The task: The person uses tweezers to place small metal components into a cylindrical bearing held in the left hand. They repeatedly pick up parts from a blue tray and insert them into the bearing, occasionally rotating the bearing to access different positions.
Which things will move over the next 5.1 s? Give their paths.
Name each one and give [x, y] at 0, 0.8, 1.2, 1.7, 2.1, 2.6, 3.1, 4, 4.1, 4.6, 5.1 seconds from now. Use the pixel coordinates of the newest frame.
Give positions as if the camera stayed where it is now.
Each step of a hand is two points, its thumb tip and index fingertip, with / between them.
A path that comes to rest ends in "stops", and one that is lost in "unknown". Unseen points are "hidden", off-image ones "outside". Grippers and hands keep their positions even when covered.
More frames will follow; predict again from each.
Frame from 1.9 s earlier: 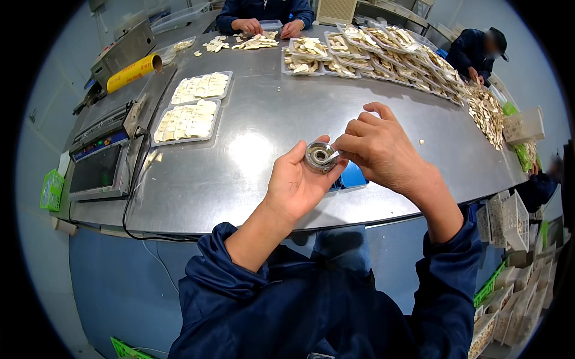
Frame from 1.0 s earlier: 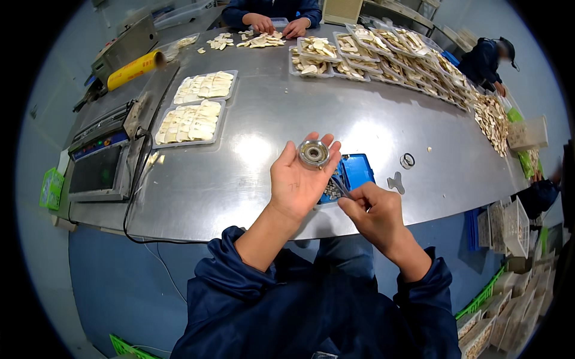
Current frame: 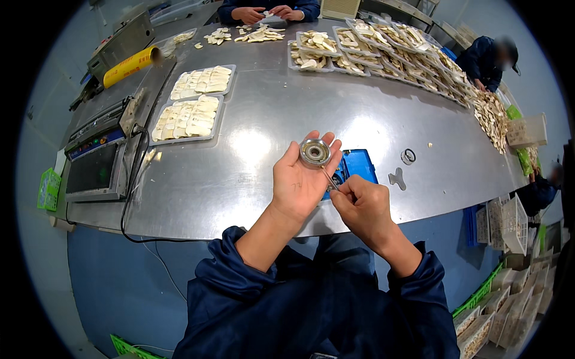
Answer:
round metal bearing: [314, 152] [315, 154] [314, 153] [316, 152] [320, 153] [324, 152] [328, 154] [279, 133] [274, 136] [263, 136] [255, 139]
metal tweezers: [333, 182] [333, 183] [341, 185] [335, 186] [331, 184] [335, 183] [339, 184] [422, 150] [424, 152] [430, 167] [430, 167]
left hand: [294, 143]/[317, 133] [295, 145]/[317, 135] [295, 143]/[317, 135] [289, 140]/[320, 132] [288, 139]/[323, 134] [295, 137]/[328, 132] [301, 139]/[331, 135] [260, 128]/[283, 120] [257, 128]/[280, 120] [252, 125]/[269, 120] [245, 128]/[260, 122]
right hand: [335, 190]/[344, 197] [336, 192]/[346, 199] [344, 193]/[352, 200] [339, 195]/[350, 199] [337, 192]/[345, 196] [339, 191]/[351, 196] [346, 191]/[356, 196] [414, 156]/[419, 155] [398, 151]/[400, 146] [387, 144]/[387, 144] [422, 188]/[428, 185]

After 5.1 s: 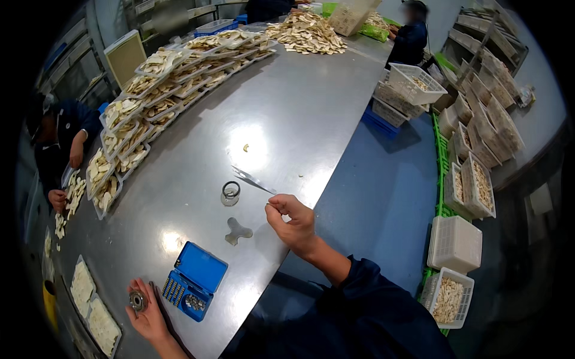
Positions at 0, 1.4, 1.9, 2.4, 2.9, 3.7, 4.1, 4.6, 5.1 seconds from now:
left hand: [125, 303]/[127, 285] [130, 294]/[134, 278] stops
right hand: [267, 208]/[269, 200] [272, 194]/[269, 191] [274, 192]/[271, 188] [272, 195]/[270, 189] [270, 195]/[268, 192] [270, 194]/[267, 190] [271, 197]/[268, 193] [272, 193]/[269, 189] [274, 193]/[272, 186]

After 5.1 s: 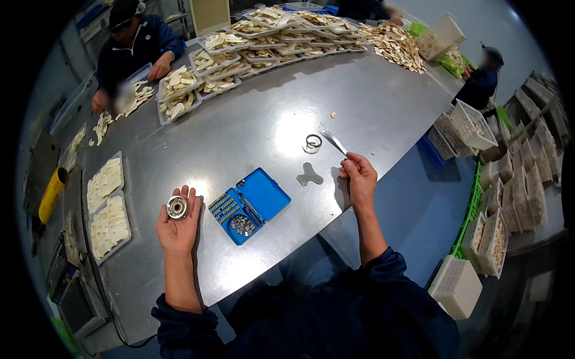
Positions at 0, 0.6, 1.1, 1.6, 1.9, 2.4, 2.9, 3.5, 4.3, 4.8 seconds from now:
round metal bearing: [177, 207] [176, 207] [176, 208] [176, 208] [184, 205] [187, 201] stops
right hand: [347, 161]/[346, 154] [348, 160]/[346, 157] [349, 161]/[347, 156] [351, 157]/[347, 155] [342, 155]/[338, 155] [247, 184]/[246, 182] [239, 182]/[237, 182] [238, 185]/[236, 186] [239, 185]/[237, 185] [321, 186]/[317, 181]

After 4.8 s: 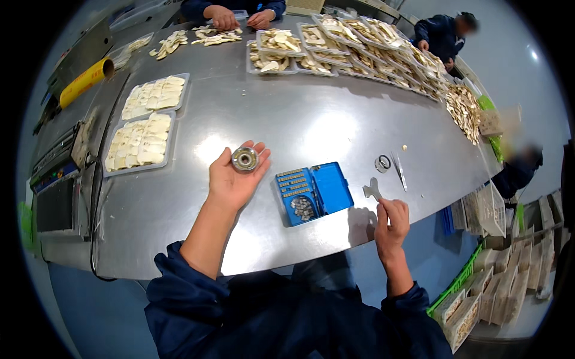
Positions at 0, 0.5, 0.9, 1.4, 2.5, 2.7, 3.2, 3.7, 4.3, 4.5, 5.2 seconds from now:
round metal bearing: [244, 160] [237, 161] [236, 161] [230, 161] [221, 166] [225, 164] [243, 161] [240, 158] [246, 146] [244, 148] [250, 148]
left hand: [228, 150]/[252, 143] [222, 150]/[246, 143] [222, 150]/[244, 143] [216, 149]/[239, 144] [210, 153]/[230, 147] [214, 151]/[235, 145] [227, 151]/[249, 143] [223, 150]/[245, 141] [229, 137]/[251, 127] stops
right hand: [380, 204]/[380, 199] [364, 194]/[379, 187] [369, 193]/[379, 190] [369, 191]/[380, 190] [377, 197]/[382, 190] [379, 193]/[382, 188] [385, 191]/[389, 186] [382, 187]/[386, 185] [376, 189]/[384, 186] [378, 189]/[385, 186] [359, 174]/[361, 171]

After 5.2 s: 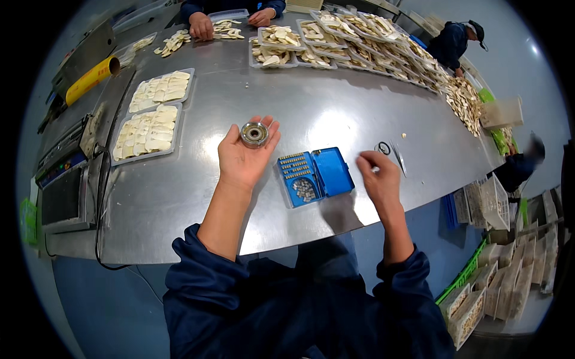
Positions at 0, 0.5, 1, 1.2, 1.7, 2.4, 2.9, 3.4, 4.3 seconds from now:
round metal bearing: [254, 135] [246, 135] [244, 130] [239, 134] [261, 133] stops
metal tweezers: [399, 160] [399, 160] [399, 153] [397, 148] [296, 168] [275, 159] [270, 162] stops
right hand: [360, 159]/[361, 156] [353, 144]/[356, 148] [400, 157]/[404, 158] [399, 158]/[401, 155] [302, 186]/[309, 176] [286, 173]/[290, 172] [281, 173]/[287, 174] stops

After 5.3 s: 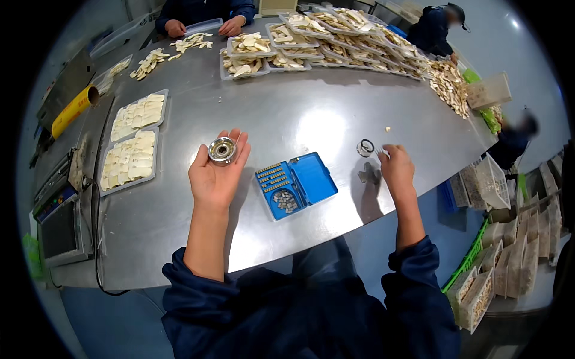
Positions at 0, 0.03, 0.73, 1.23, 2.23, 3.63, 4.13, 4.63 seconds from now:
round metal bearing: [222, 151] [221, 151] [226, 151] [229, 151] [234, 149] [242, 149] hidden hidden
metal tweezers: [385, 153] [385, 154] [387, 169] stops
small brass pin: hidden hidden hidden [313, 157] [286, 165] [246, 165] stops
right hand: [379, 155]/[381, 155] [373, 153]/[374, 151] [310, 154]/[314, 160] [315, 150]/[313, 154] [290, 166]/[287, 162] [251, 171]/[252, 171] [251, 170]/[250, 168] [248, 168]/[249, 165]

